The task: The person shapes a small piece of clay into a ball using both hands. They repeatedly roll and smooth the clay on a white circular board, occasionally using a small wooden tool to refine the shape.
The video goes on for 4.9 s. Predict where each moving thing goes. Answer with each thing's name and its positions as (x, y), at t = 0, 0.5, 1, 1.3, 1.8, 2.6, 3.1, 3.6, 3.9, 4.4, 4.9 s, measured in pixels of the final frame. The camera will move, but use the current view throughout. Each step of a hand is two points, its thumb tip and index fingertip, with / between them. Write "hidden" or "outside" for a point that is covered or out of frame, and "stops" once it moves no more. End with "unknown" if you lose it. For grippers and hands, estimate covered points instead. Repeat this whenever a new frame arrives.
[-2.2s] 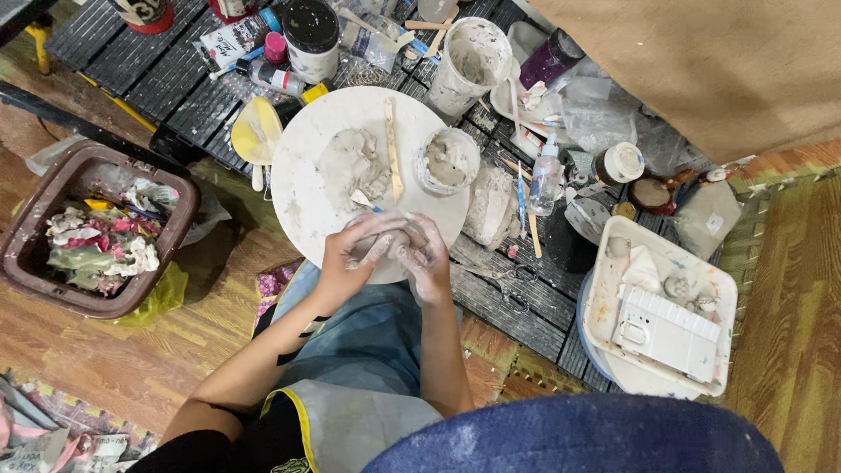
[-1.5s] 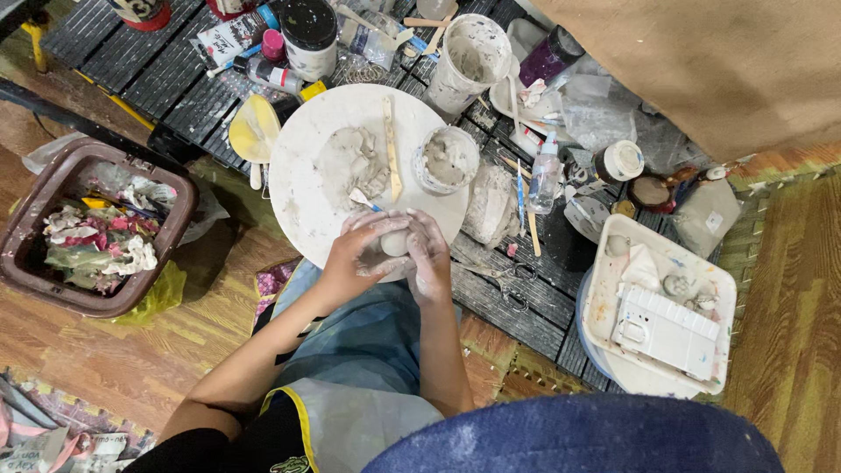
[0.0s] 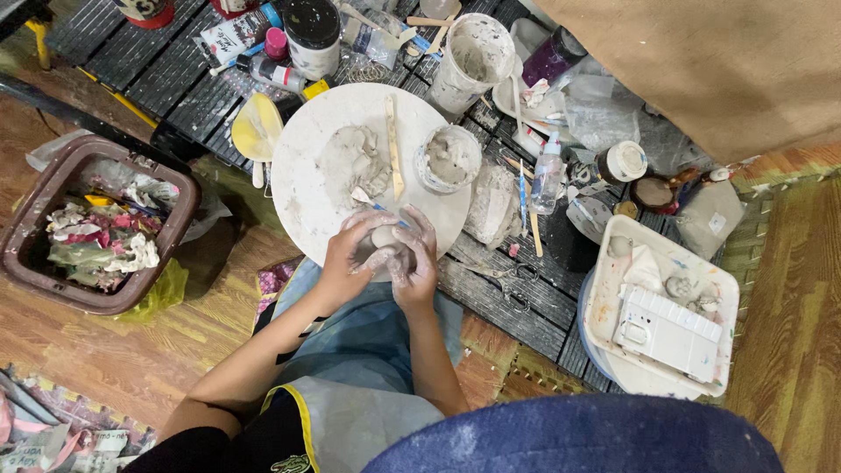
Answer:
rounded grey clay ball figure: (384, 238) (388, 241) (388, 243) (397, 245) (398, 244) (401, 247) (399, 246) (401, 246) (396, 242) stops
left hand: (392, 252)/(392, 221) (392, 257)/(398, 219) (393, 260)/(384, 209) (395, 260)/(399, 224) (401, 260)/(402, 227) (404, 267)/(395, 233) (404, 266)/(392, 235) stops
right hand: (387, 253)/(397, 232) (395, 254)/(405, 233) (393, 253)/(392, 233) (400, 253)/(404, 244) (403, 254)/(415, 253) (402, 257)/(415, 249) (402, 258)/(419, 252) (405, 257)/(423, 233) (406, 256)/(416, 233) (408, 254)/(409, 241) (409, 261)/(412, 246)

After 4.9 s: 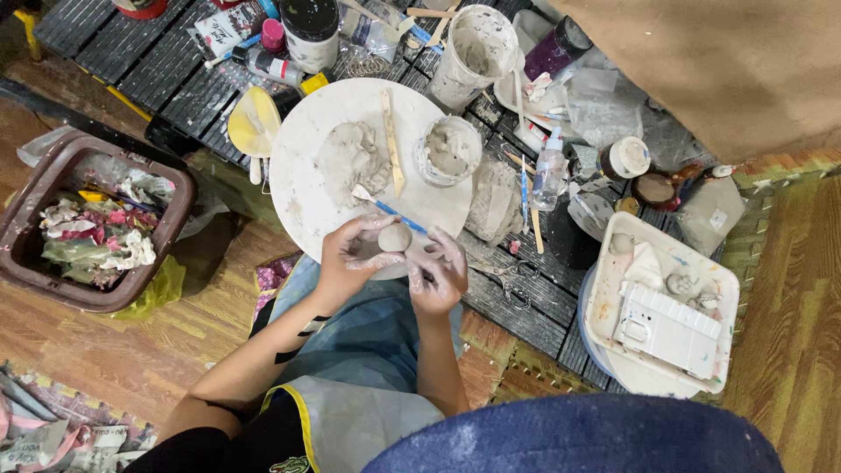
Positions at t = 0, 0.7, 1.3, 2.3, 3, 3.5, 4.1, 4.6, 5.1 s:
rounded grey clay ball figure: (393, 239) (393, 240) (403, 243) (397, 245) (405, 243) (397, 248) (395, 256) (386, 233) (384, 229)
left hand: (399, 258)/(391, 220) (398, 260)/(390, 220) (409, 265)/(401, 225) (404, 265)/(391, 214) (405, 262)/(397, 224) (405, 262)/(399, 226) (409, 267)/(410, 236) (390, 239)/(389, 221) (384, 237)/(390, 208)
right hand: (409, 257)/(412, 242) (408, 257)/(408, 243) (401, 253)/(413, 220) (389, 266)/(424, 226) (415, 256)/(403, 232) (398, 266)/(402, 228) (397, 252)/(405, 226) (388, 246)/(397, 210) (383, 241)/(394, 213)

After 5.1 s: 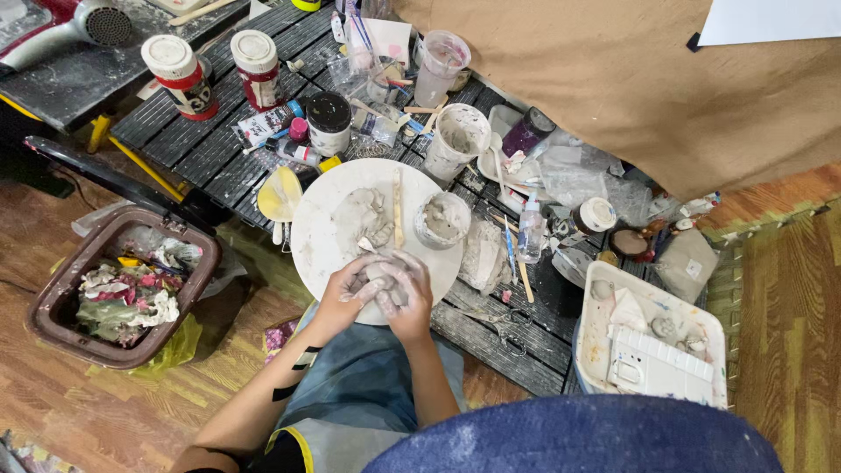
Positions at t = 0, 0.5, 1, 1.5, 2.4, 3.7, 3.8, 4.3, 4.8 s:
left hand: (378, 285)/(384, 260) (387, 298)/(384, 259) (391, 304)/(384, 263) (381, 288)/(377, 251) (383, 298)/(380, 262) (382, 286)/(388, 253) (382, 284)/(393, 260) (381, 285)/(388, 253) (387, 297)/(390, 260)

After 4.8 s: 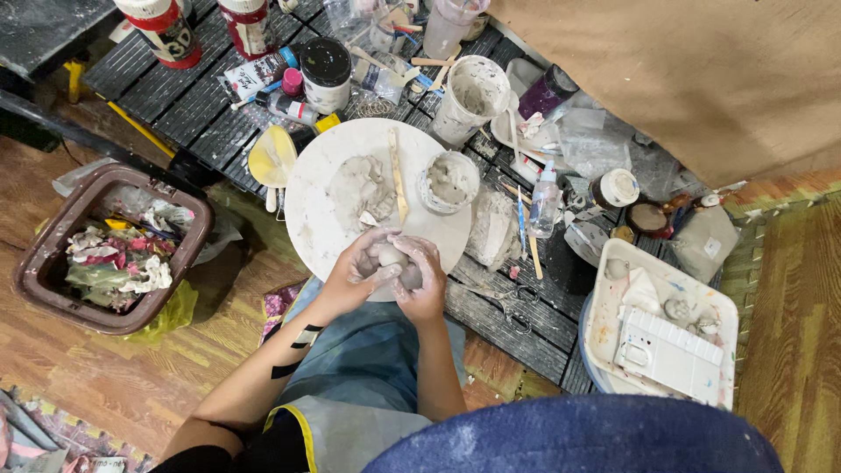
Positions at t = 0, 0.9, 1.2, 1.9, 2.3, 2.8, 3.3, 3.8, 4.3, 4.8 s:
rounded grey clay ball figure: (392, 260) (328, 204) (334, 205) (353, 229) (364, 251) (338, 251) (325, 246) (324, 245) (299, 248) (299, 248)
small grey clay piece: hidden hidden (390, 170) (430, 256) hidden hidden hidden hidden hidden hidden
left hand: (394, 273)/(397, 235) (340, 216)/(334, 179) (353, 223)/(335, 179) (369, 240)/(362, 203) (380, 260)/(366, 228) (357, 269)/(343, 227) (344, 258)/(330, 223) (353, 261)/(336, 216) (379, 284)/(387, 215) (329, 299)/(384, 217)
right hand: (388, 269)/(399, 243) (381, 179)/(385, 141) (380, 171)/(393, 148) (451, 230)/(428, 249) (412, 253)/(437, 210) (436, 273)/(432, 242) (425, 265)/(401, 274) (401, 268)/(395, 245) (391, 305)/(400, 230) (393, 330)/(417, 251)

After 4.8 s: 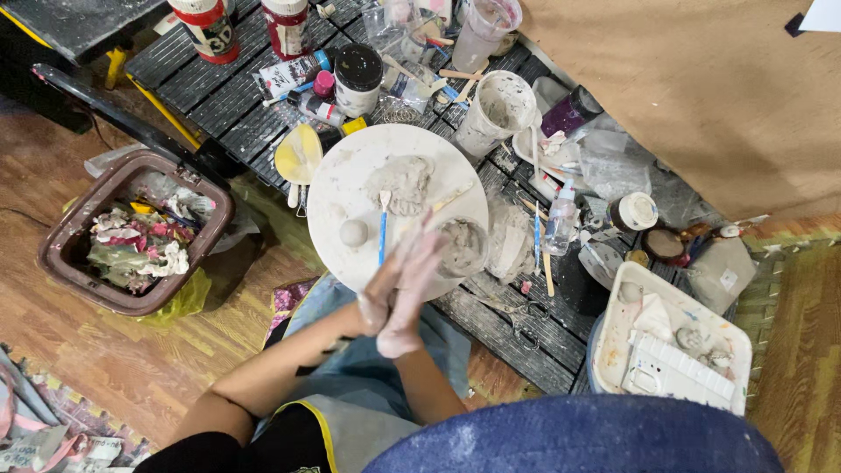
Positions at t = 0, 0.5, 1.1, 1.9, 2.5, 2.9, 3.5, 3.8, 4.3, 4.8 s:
small grey clay piece: hidden hidden hidden hidden (373, 262) (390, 261) (396, 265) (398, 265) (401, 260) (403, 260)
left hand: (358, 292)/(414, 220) (345, 300)/(400, 231) (367, 311)/(429, 248) (419, 308)/(421, 228) (375, 282)/(373, 221) (380, 274)/(384, 248) (395, 278)/(393, 260) (392, 279)/(393, 262) (393, 279)/(393, 261) (396, 282)/(399, 256)
right hand: (413, 330)/(442, 256) (402, 321)/(432, 248) (380, 307)/(446, 255) (437, 303)/(460, 232) (380, 270)/(381, 251) (386, 272)/(390, 247) (404, 263)/(402, 258) (399, 274)/(400, 259) (400, 267)/(404, 243) (404, 270)/(413, 249)

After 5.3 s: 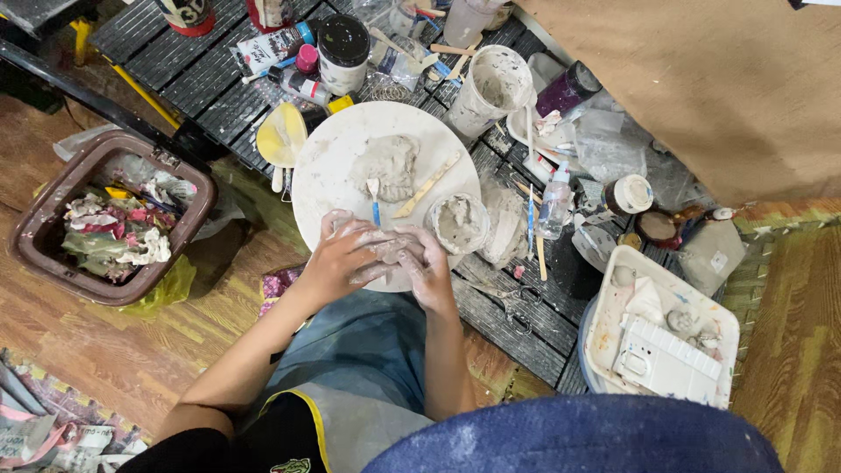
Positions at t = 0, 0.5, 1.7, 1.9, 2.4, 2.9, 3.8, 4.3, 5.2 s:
rounded grey clay ball figure: hidden hidden hidden hidden hidden hidden (352, 231) (353, 232) (381, 243)
left hand: (384, 272)/(390, 249) (383, 270)/(391, 240) (379, 272)/(381, 253) (381, 274)/(378, 253) (383, 275)/(382, 253) (384, 278)/(386, 249) (344, 235)/(348, 219) (356, 252)/(354, 225) (368, 274)/(374, 222)
right hand: (399, 252)/(403, 226) (389, 260)/(402, 220) (387, 262)/(399, 229) (391, 259)/(398, 226) (388, 262)/(402, 223) (398, 258)/(404, 217) (403, 259)/(399, 233) (395, 252)/(395, 234) (379, 259)/(391, 223)

